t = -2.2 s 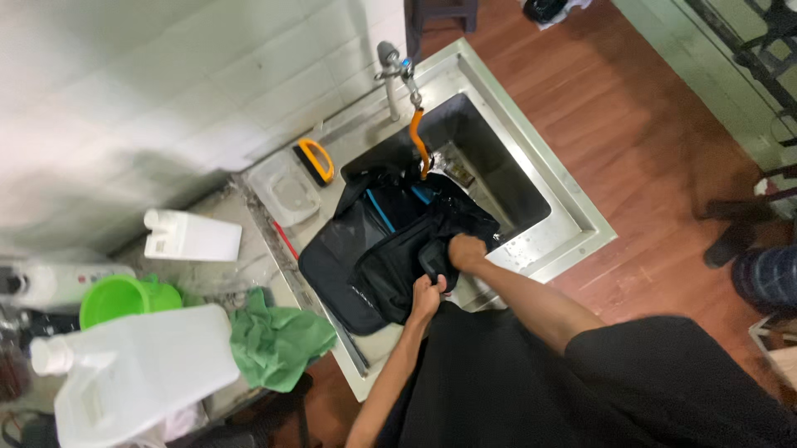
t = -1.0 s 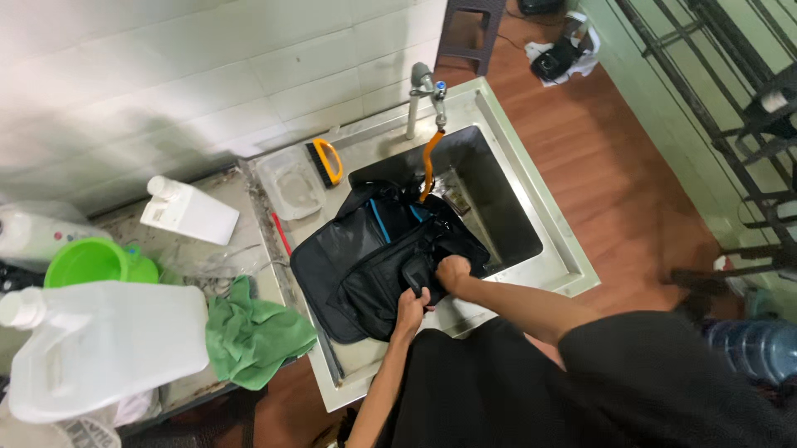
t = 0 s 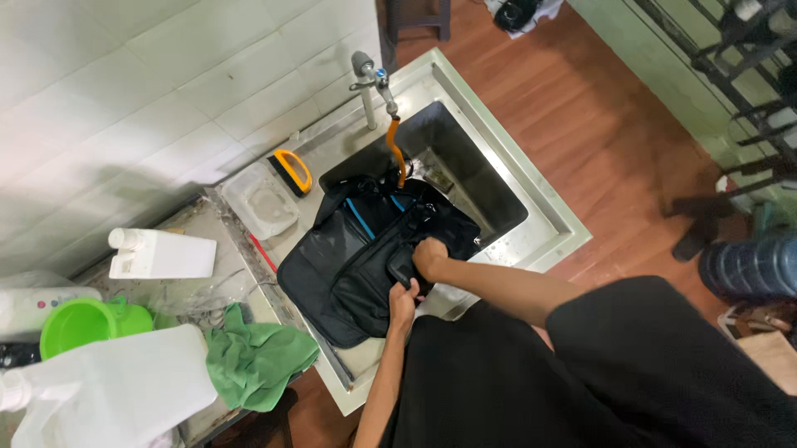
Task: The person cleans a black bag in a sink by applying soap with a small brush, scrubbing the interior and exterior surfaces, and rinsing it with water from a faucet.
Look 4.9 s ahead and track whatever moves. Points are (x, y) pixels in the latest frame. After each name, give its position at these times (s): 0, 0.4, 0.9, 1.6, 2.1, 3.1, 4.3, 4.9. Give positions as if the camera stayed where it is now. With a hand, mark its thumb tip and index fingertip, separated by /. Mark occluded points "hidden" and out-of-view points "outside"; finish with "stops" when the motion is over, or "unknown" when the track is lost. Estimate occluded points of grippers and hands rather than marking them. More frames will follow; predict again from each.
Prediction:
white long-handled brush: hidden (438, 259) (435, 258) hidden hidden (345, 257) (314, 264) (314, 264)
orange faucet hose: (395, 151) (395, 151) (395, 151) (395, 151) (395, 151) (395, 151) (397, 142) (451, 156)
left hand: (414, 281)/(422, 289) (417, 284)/(424, 283) (409, 277)/(417, 272) (402, 277)/(409, 293) (405, 276)/(413, 291) (406, 271)/(414, 277) (414, 263)/(413, 264) (406, 258)/(406, 264)
right hand: (421, 263)/(424, 272) (413, 269)/(416, 277) (412, 281)/(414, 288) (427, 267)/(429, 271) (425, 255)/(424, 260) (375, 258)/(373, 264) (412, 165)/(410, 166) (466, 231)/(455, 230)

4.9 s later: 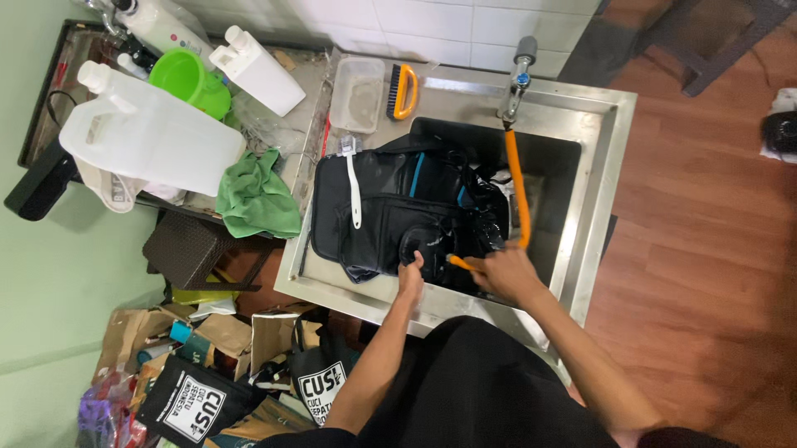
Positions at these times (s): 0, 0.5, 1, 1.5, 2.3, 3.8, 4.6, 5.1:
orange faucet hose: (522, 209) (513, 210) (514, 208) (515, 207) (498, 209) (482, 197) (472, 204) (484, 204)
left hand: (420, 244)/(419, 248) (419, 248)/(420, 249) (422, 247)/(423, 252) (424, 250)/(423, 253) (437, 249)/(436, 255) (436, 245)/(444, 239) (427, 248)/(423, 244) (414, 246)/(415, 250)
right hand: (474, 275)/(469, 266) (456, 268)/(457, 260) (462, 267)/(462, 259) (463, 261)/(467, 254) (447, 267)/(457, 264) (451, 252)/(462, 259) (440, 248)/(447, 255) (448, 258)/(459, 263)

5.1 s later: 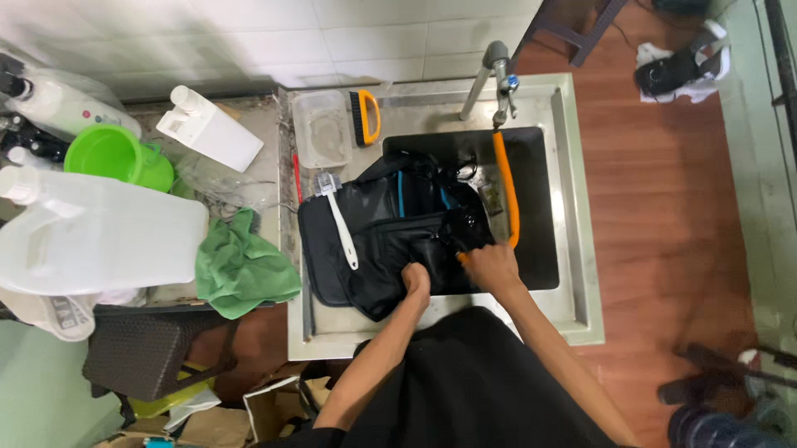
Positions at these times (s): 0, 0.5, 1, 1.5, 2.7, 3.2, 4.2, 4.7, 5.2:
black bag with blue trim: (392, 234) (395, 227) (394, 235) (399, 232) (394, 231) (392, 225) (409, 222) (404, 224) (413, 227)
orange faucet hose: (512, 202) (555, 201) (550, 179) (529, 169) (451, 134) (451, 134) (490, 121) (498, 175) (556, 179)
left hand: (416, 262)/(414, 266) (419, 251)/(412, 259) (405, 270)/(406, 277) (428, 274)/(424, 281) (420, 274)/(421, 260) (369, 241)/(354, 220) (365, 251)/(345, 248) (471, 266)/(462, 251) (493, 276)/(482, 265)
right hand: (465, 263)/(476, 265) (467, 263)/(465, 257) (501, 246)/(509, 242) (502, 236)/(501, 232) (470, 243)/(471, 242) (408, 256)/(403, 239) (451, 152)/(462, 130) (480, 234)/(482, 235) (506, 232)/(504, 229)

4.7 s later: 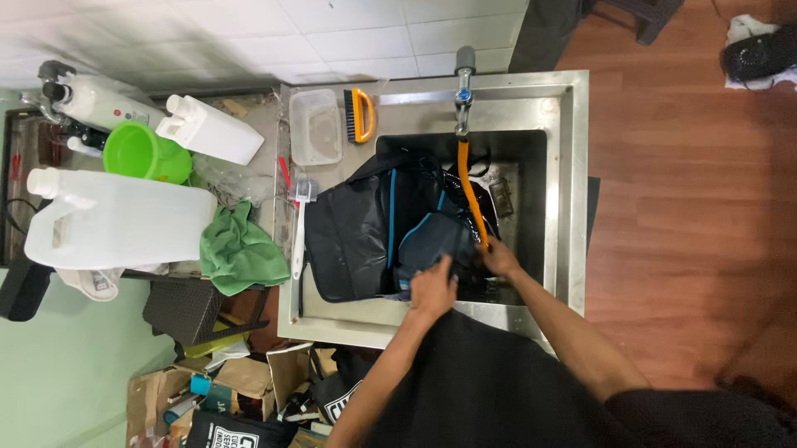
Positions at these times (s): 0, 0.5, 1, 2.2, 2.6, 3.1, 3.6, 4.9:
white long-handled brush: (300, 229) (300, 229) (300, 229) (300, 229) (300, 229) (300, 229) (302, 222) (495, 208)
orange faucet hose: (471, 197) (521, 210) (533, 216) (490, 224) (476, 217) (421, 159) (421, 159) (471, 167)
left hand: (454, 278)/(449, 262) (482, 288)/(476, 275) (448, 270)/(444, 244) (449, 297)/(456, 290) (437, 312)/(444, 309) (419, 301)/(426, 284) (314, 252)/(301, 234) (464, 182)/(471, 185)
right hand: (475, 244)/(480, 244) (499, 247)/(499, 242) (494, 242)/(495, 239) (486, 253)/(493, 252) (494, 242)/(495, 242) (479, 258)/(476, 254) (472, 247)/(463, 237) (493, 233)/(492, 223)

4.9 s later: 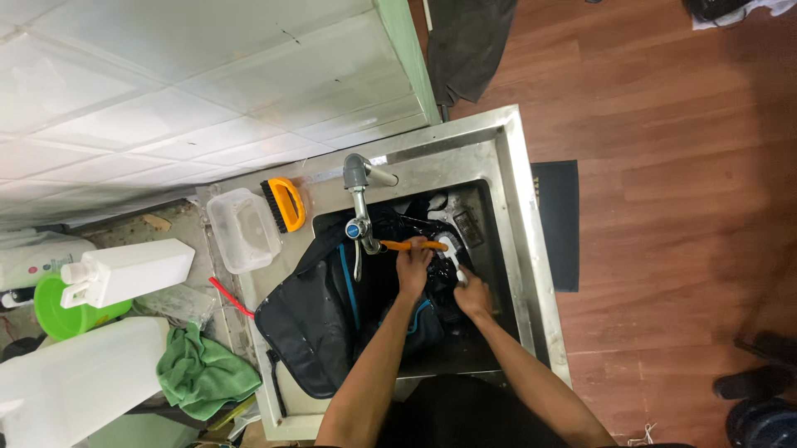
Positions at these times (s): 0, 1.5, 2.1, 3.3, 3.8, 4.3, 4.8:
black bag with blue trim: (355, 305) (355, 305) (355, 305) (357, 307) (375, 315) (355, 354) (393, 321)
white long-handled brush: (455, 260) (468, 291) (462, 310) (429, 361) (419, 348) (418, 346) (472, 324)
orange faucet hose: (408, 245) (387, 267) (403, 248) stops
metal faucet lever: (357, 255) (357, 255) (341, 244) (329, 236) stops
left hand: (414, 241)/(424, 241) (396, 264)/(402, 263) (381, 257)/(343, 210) (327, 261)/(302, 243) (355, 247)/(362, 240) (358, 317)/(365, 315) (423, 375)/(430, 372)
right hand: (460, 284)/(458, 268) (472, 298)/(467, 290) (478, 344)/(472, 324) (429, 399)/(431, 380) (422, 377)/(421, 357) (427, 365)/(420, 350) (469, 367)/(472, 338)

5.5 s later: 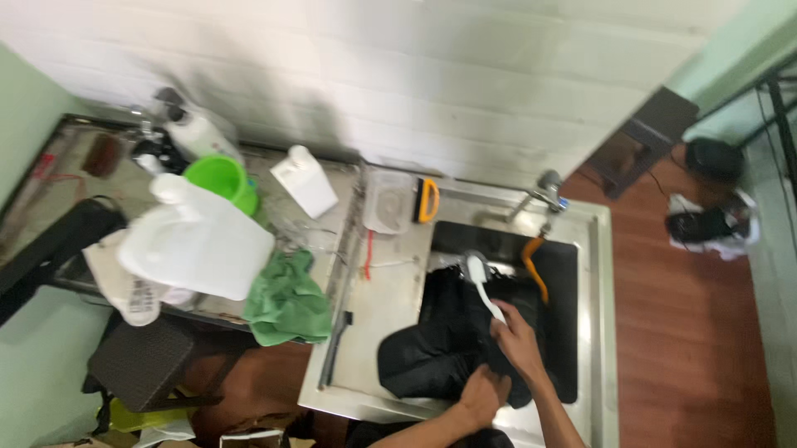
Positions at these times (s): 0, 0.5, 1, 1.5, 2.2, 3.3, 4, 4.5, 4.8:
black bag with blue trim: (461, 339) (464, 323) (465, 320) (452, 316) (451, 316) (456, 318) (459, 322) (482, 328) (492, 334)
white long-handled brush: (483, 289) (401, 212) (394, 214) (516, 306) (449, 312) (466, 298) (453, 319) (463, 333) (479, 338)
left hand: (505, 390)/(502, 388) (489, 354)/(473, 360) (457, 311)/(452, 315) (418, 295)/(414, 293) (399, 301)/(400, 300) (403, 286)/(393, 287) (404, 290)/(392, 291) (433, 306)/(414, 304) (448, 327)/(446, 314)
right hand: (495, 317)/(492, 301) (411, 228)/(410, 217) (402, 222)/(400, 230) (517, 323)/(507, 332) (452, 335)/(444, 329) (467, 309)/(459, 309) (462, 342)/(455, 330) (480, 365)/(468, 354) (497, 367)/(486, 359)

